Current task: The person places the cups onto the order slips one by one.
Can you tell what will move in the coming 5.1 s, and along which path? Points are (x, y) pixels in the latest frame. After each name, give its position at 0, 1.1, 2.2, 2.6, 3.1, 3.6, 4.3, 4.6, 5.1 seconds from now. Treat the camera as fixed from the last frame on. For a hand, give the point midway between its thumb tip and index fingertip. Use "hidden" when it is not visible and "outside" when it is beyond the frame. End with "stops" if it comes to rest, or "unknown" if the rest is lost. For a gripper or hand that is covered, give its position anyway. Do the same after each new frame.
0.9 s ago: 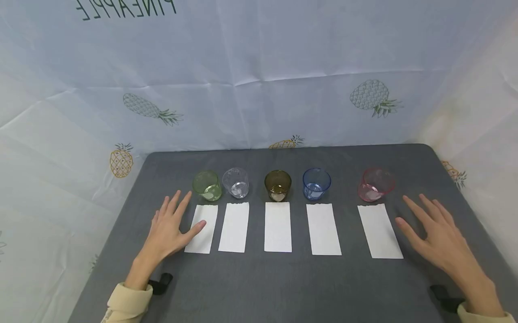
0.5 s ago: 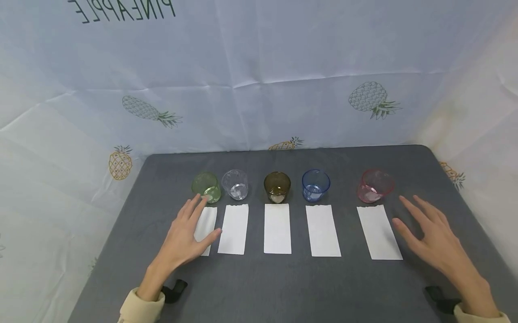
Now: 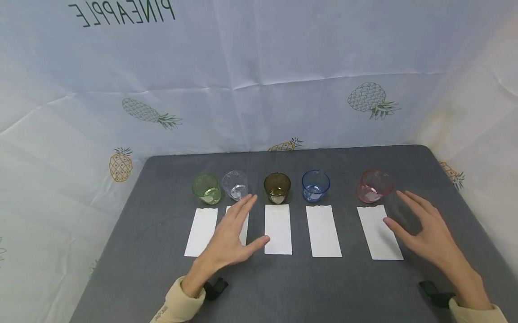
pink glass cup: (375, 187) (375, 187) (375, 187) (375, 187) (375, 187) (374, 185) (378, 185) (380, 188) (385, 196)
left hand: (262, 219) (353, 220) (375, 224) (374, 228) (375, 234) stops
right hand: (397, 208) (389, 201) (388, 188) (388, 186) (382, 184) (381, 182) (385, 183) (390, 187) (396, 195)

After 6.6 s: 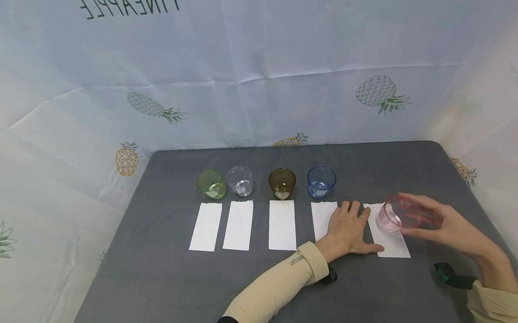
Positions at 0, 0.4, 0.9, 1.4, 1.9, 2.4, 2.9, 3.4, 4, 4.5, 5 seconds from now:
left hand: (380, 231) (379, 231) (379, 231) (379, 230) (380, 230) (381, 230) (384, 231) (373, 227) (339, 219) (327, 222) (323, 223)
right hand: (406, 216) (405, 220) (405, 219) (402, 219) (406, 214) (405, 206) (395, 202) (381, 197) (358, 190) (339, 185) (328, 179)

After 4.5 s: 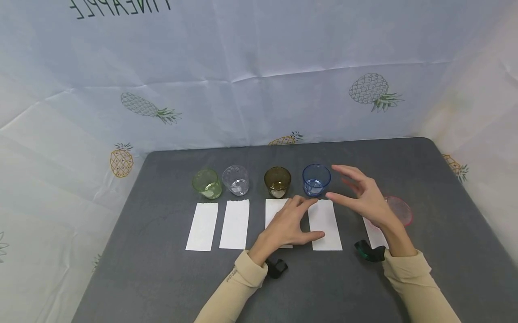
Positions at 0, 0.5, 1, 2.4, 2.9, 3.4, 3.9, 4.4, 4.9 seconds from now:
blue glass cup: (316, 179) (316, 179) (316, 179) (317, 179) (318, 180) (319, 180) (321, 182) (324, 185) (325, 191)
right hand: (333, 183) (323, 177) (319, 175) (315, 176) (316, 177) (317, 177) (319, 180) (320, 185) (322, 191)

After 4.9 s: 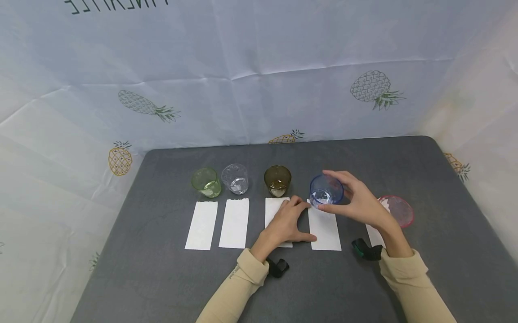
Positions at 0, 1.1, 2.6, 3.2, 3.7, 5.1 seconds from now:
blue glass cup: (326, 191) (329, 203) (328, 213) stops
right hand: (323, 190) (325, 204) (325, 213) (325, 213) (324, 213) (325, 209)

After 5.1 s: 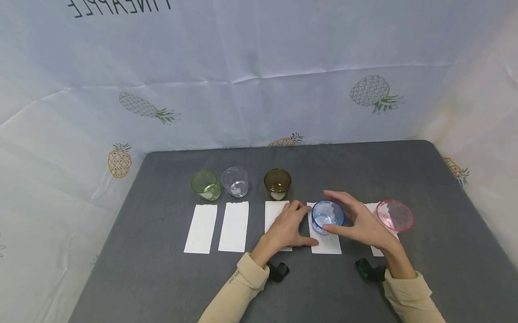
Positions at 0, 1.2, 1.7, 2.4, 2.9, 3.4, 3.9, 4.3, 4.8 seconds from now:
left hand: (316, 228) (291, 222) (274, 222) (269, 225) stops
right hand: (325, 212) (309, 198) (290, 190) (278, 179) stops

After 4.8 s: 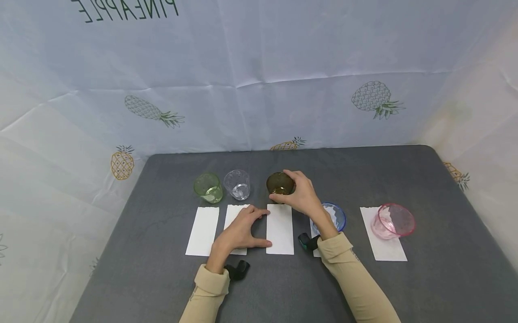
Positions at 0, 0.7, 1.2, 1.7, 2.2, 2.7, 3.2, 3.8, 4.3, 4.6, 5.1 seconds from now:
amber glass cup: (280, 187) (280, 186) (280, 186) (281, 187) (280, 192) (280, 198) (279, 203) (279, 208) (279, 212) (278, 216) (279, 218)
right hand: (278, 184) (278, 183) (278, 183) (277, 185) (277, 190) (276, 197) (275, 202) (274, 207) (275, 212) (275, 215) (275, 218)

